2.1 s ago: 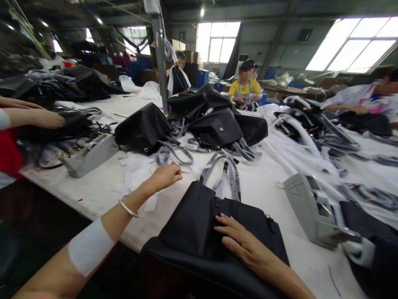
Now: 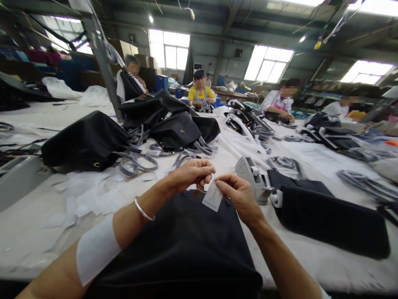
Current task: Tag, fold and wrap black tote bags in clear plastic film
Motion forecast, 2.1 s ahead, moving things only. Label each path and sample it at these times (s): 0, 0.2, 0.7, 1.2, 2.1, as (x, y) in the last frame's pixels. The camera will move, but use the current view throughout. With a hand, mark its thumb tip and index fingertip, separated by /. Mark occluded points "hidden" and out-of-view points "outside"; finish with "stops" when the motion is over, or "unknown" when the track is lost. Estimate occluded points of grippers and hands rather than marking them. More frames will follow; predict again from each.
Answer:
brown and white hang tags on a string: (208, 196) (211, 195) (204, 189) (196, 197) (210, 197)
left hand: (220, 168)/(213, 174) (216, 168)/(213, 171) (207, 171)/(209, 163) (217, 185)/(218, 173) (207, 178)/(208, 179)
right hand: (216, 182)/(216, 183) (225, 177)/(225, 180) (243, 177)/(242, 178) (225, 190)/(220, 186) (225, 190)/(228, 193)

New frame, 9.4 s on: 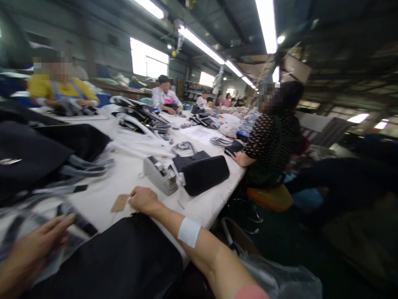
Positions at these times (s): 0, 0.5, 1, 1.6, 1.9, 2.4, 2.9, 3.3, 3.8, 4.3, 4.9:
black tote bag with wrapped handles: (121, 262) outside outside outside outside outside outside outside outside hidden (42, 278)
right hand: (130, 203)/(129, 200) (88, 249)/(101, 245) (66, 246)/(69, 220) (67, 238)/(58, 240) (49, 273)/(49, 268) (62, 244)/(42, 256) (80, 237)/(60, 247) (95, 233)/(79, 234) (56, 237)/(75, 240) (74, 157)/(86, 154) (111, 260)/(112, 256)

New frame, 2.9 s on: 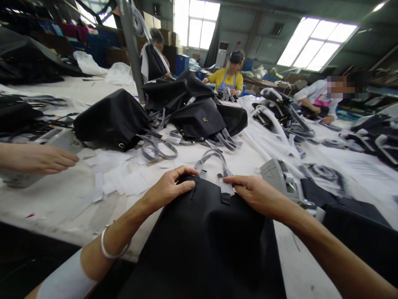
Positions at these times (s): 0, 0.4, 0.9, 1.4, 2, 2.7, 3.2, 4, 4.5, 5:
black tote bag with wrapped handles: (205, 243) (214, 254) (227, 263) (219, 136) (212, 198) (218, 194) (218, 190) (226, 195) (239, 201) (236, 196)
left hand: (196, 180)/(195, 171) (184, 191)/(190, 194) (212, 201)/(221, 179) (265, 168)/(293, 175) (211, 202)/(218, 200) (230, 210)/(231, 201) (243, 248)/(227, 237) (216, 203)/(212, 192) (212, 183)/(210, 185) (211, 184)/(211, 185)
right hand: (235, 186)/(222, 181) (244, 193)/(231, 182) (241, 181)/(236, 187) (310, 140)/(299, 138) (233, 215)/(230, 211) (249, 207)/(242, 197) (238, 198)/(236, 195) (216, 203)/(217, 196) (220, 197)/(217, 200) (220, 193)/(221, 203)

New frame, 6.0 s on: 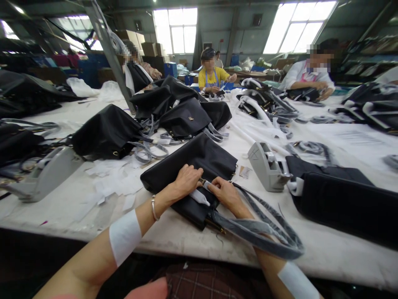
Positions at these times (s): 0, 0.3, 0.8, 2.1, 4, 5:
left hand: (201, 183)/(200, 178) (200, 173)/(197, 177) (198, 177)/(197, 171) (198, 171)/(198, 174) (193, 171)/(195, 173) (182, 202)/(196, 192)

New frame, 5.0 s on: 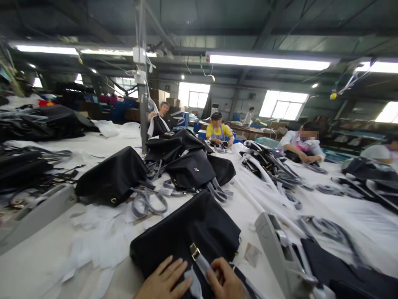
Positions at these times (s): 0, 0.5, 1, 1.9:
black tote bag with wrapped handles: (187, 243) (192, 245) (201, 250) (204, 282)
brown and white hang tags on a string: hidden hidden (268, 231) (222, 214)

